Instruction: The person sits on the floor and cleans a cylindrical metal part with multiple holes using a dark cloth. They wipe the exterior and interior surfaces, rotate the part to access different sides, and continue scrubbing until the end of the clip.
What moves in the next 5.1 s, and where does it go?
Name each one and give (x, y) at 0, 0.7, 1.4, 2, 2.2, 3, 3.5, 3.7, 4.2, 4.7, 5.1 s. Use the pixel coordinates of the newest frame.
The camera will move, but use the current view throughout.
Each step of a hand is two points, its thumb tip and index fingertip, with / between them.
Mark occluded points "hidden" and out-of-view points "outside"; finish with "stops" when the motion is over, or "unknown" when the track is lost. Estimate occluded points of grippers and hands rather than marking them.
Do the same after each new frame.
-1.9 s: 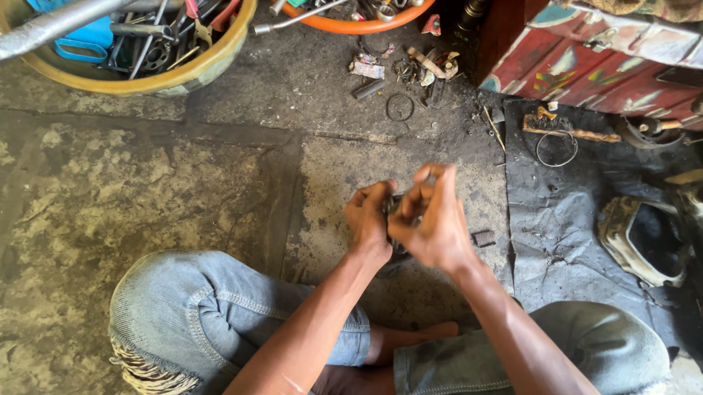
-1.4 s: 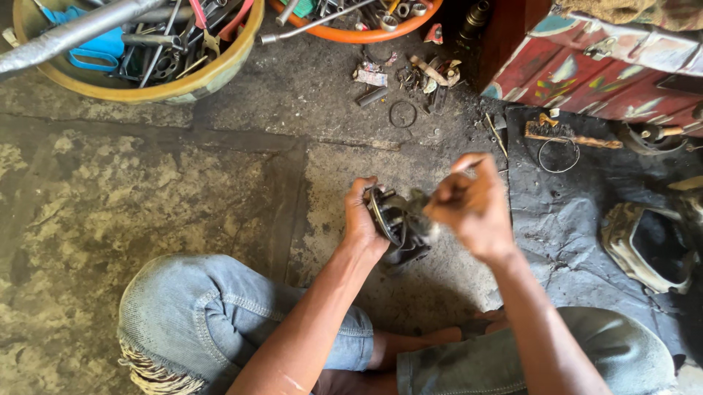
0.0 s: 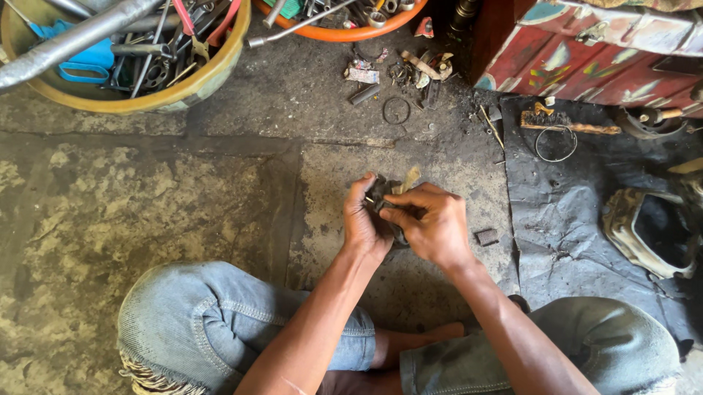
round metal clutch plate with posts: (377, 199) (373, 191) (376, 192) (383, 189) (377, 186) (393, 199) (402, 213) (401, 211) (409, 212) (400, 211) (399, 201)
dark cloth rag: (400, 206) (402, 207) (407, 219) (416, 215) (428, 197) (422, 213) (410, 211) (410, 203) (423, 204) (420, 203) (434, 211)
left hand: (368, 176)/(383, 184) (355, 167)/(382, 173) (350, 168)/(374, 171) (336, 162)/(393, 174) (329, 160)/(389, 160) (362, 165)/(409, 173) (421, 216)/(411, 194) (420, 226)/(401, 180) (409, 221)/(406, 181) (405, 214)/(405, 175) (365, 166)/(412, 174)
right hand: (385, 212)/(389, 195) (420, 214)/(403, 202) (402, 209)/(404, 196) (423, 191)/(423, 184) (465, 161)/(456, 166) (433, 181)/(428, 169) (426, 192)/(417, 184) (419, 208)/(414, 195) (432, 191)/(428, 179) (416, 195)/(418, 184) (434, 177)/(430, 173)

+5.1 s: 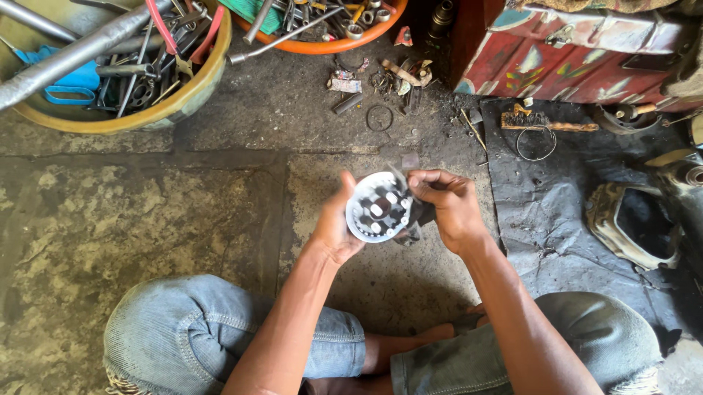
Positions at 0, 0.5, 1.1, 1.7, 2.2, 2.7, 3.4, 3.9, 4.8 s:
round metal clutch plate with posts: (379, 206) (360, 198) (353, 200) (369, 214) (356, 203) (364, 214) (361, 209) (365, 214) (385, 225)
dark cloth rag: (415, 214) (399, 212) (411, 205) (395, 220) (395, 217) (388, 223) (387, 215) (414, 198) (418, 202)
left hand: (342, 174)/(392, 179) (328, 189)/(360, 172) (309, 169)/(350, 165) (359, 184)/(381, 181) (332, 175)/(359, 167) (355, 181)/(376, 179) (344, 176)/(375, 172) (339, 168)/(389, 179) (374, 182)/(406, 203)
right hand: (414, 181)/(410, 177) (399, 192)/(396, 181) (433, 165)/(430, 152) (393, 231)/(380, 213) (409, 203)/(402, 201) (389, 234)/(377, 214) (384, 225)/(379, 209) (431, 175)/(428, 169) (407, 197)/(400, 185)

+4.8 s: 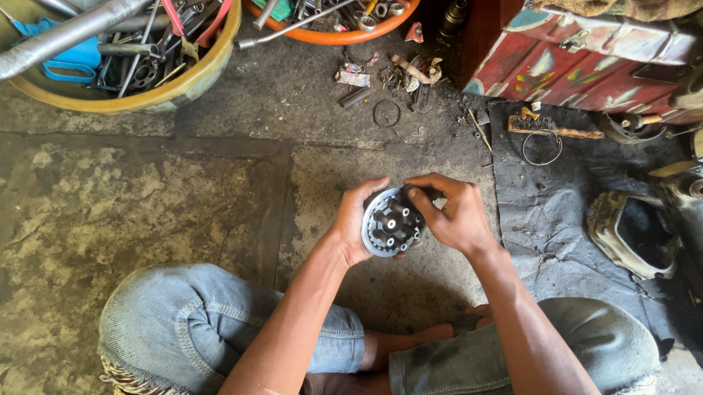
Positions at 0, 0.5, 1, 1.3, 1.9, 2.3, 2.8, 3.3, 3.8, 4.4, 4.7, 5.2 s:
round metal clutch plate with posts: (392, 222) (392, 228) (388, 223) (372, 207) (375, 207) (375, 209) (374, 201) (374, 205) (374, 200) (380, 196) (376, 205) (368, 198)
dark cloth rag: (426, 200) (413, 200) (416, 199) (428, 204) (390, 236) (391, 236) (380, 227) (367, 226) (371, 233) (383, 225) (381, 236) (378, 237)
left hand: (383, 178)/(414, 200) (384, 187)/(412, 210) (381, 182)/(400, 203) (358, 162)/(400, 184) (352, 175)/(386, 173) (351, 178)/(392, 179) (343, 168)/(385, 195) (357, 184)/(383, 187) (343, 175)/(385, 174) (345, 174)/(387, 194) (358, 174)/(374, 187) (339, 177)/(374, 165)
right hand: (415, 195)/(409, 182) (401, 200)/(397, 191) (401, 197)/(397, 188) (445, 177)/(445, 158) (383, 185)/(399, 178) (385, 185)/(406, 179) (369, 222)/(382, 203) (370, 242)/(372, 228) (370, 232)/(378, 222) (381, 206)/(393, 202) (382, 202)/(402, 191) (371, 228)/(376, 221)

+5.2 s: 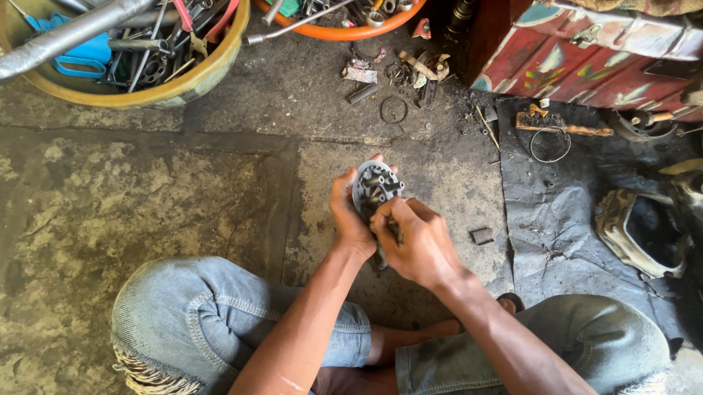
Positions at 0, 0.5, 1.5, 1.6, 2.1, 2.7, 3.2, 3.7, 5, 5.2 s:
round metal clutch plate with posts: (377, 192) (378, 188) (370, 184) (370, 187) (376, 190) (379, 192) (378, 191) (355, 178) (377, 202) (369, 207)
dark cloth rag: (387, 230) (386, 218) (415, 213) (410, 212) (382, 228) (387, 225) (386, 227) (403, 210) (410, 220) (414, 213)
left hand: (348, 171)/(382, 159) (357, 186)/(378, 165) (339, 162)/(376, 152) (344, 159)/(380, 151) (365, 167)/(385, 155) (370, 171)/(384, 159) (369, 168)/(375, 154) (338, 150)/(347, 133) (368, 173)/(409, 180) (349, 171)/(406, 185)
right hand: (380, 221)/(385, 214) (377, 201)/(394, 203) (457, 186)/(462, 161) (450, 199)/(449, 163) (390, 218)/(393, 200) (390, 224)/(385, 205) (391, 218)/(387, 201) (433, 200)/(424, 190) (440, 182)/(441, 158) (413, 213)/(420, 180)

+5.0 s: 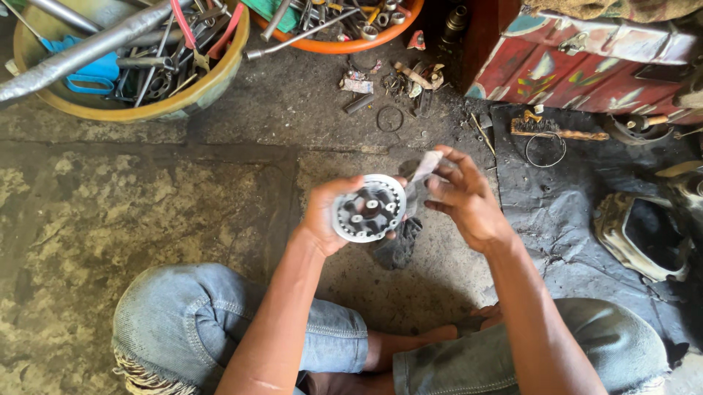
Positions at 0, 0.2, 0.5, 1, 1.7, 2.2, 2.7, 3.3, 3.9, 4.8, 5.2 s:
round metal clutch plate with posts: (369, 207) (360, 212) (345, 196) (346, 187) (368, 186) (370, 194) (385, 188) (375, 190) (374, 188) (369, 193) (367, 190)
dark cloth rag: (403, 225) (408, 219) (405, 213) (407, 215) (391, 218) (389, 220) (395, 215) (386, 218) stops
left hand: (359, 179)/(401, 186) (340, 177)/(397, 190) (337, 160)/(376, 174) (341, 151)/(362, 156) (371, 177)/(369, 155) (367, 173)/(373, 160) (386, 164)/(387, 151) (370, 160)/(384, 161) (372, 155)/(389, 158) (366, 159)/(383, 171) (365, 163)/(379, 171)
right hand: (431, 187)/(432, 164) (407, 218)/(414, 186) (425, 205)/(433, 201) (416, 194)/(400, 191) (392, 217)/(383, 205) (386, 222)/(379, 209) (398, 215)/(388, 209) (398, 222)/(394, 215) (398, 226)/(396, 221) (398, 224)/(384, 213) (398, 238)/(398, 237)

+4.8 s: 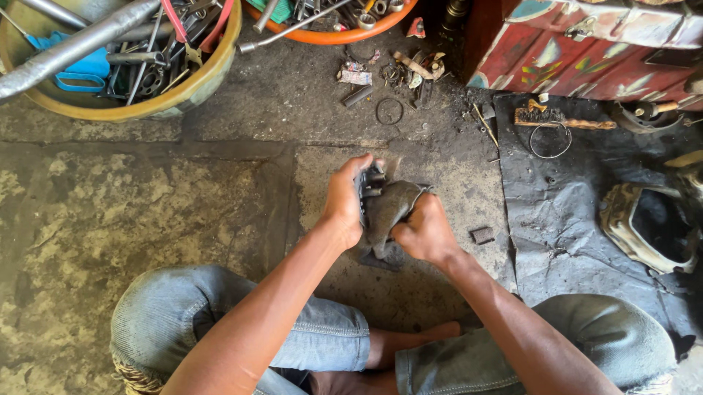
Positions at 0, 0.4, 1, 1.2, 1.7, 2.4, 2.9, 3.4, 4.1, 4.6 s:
left hand: (365, 157)/(382, 169) (364, 161)/(378, 169) (366, 157)/(377, 157) (360, 159)/(377, 158) (364, 159)/(375, 149) (362, 159)/(377, 157) (366, 165)/(376, 158) (371, 164)/(384, 163) (371, 166)/(382, 156) (357, 154)/(377, 153)
right hand: (399, 223)/(384, 212) (399, 237)/(399, 235) (386, 227)/(387, 227) (393, 228)/(398, 234) (390, 224)/(386, 221) (392, 224)/(380, 215) (387, 225)/(388, 227) (384, 221)/(382, 221) (387, 222)/(391, 224) (398, 224)/(383, 214)

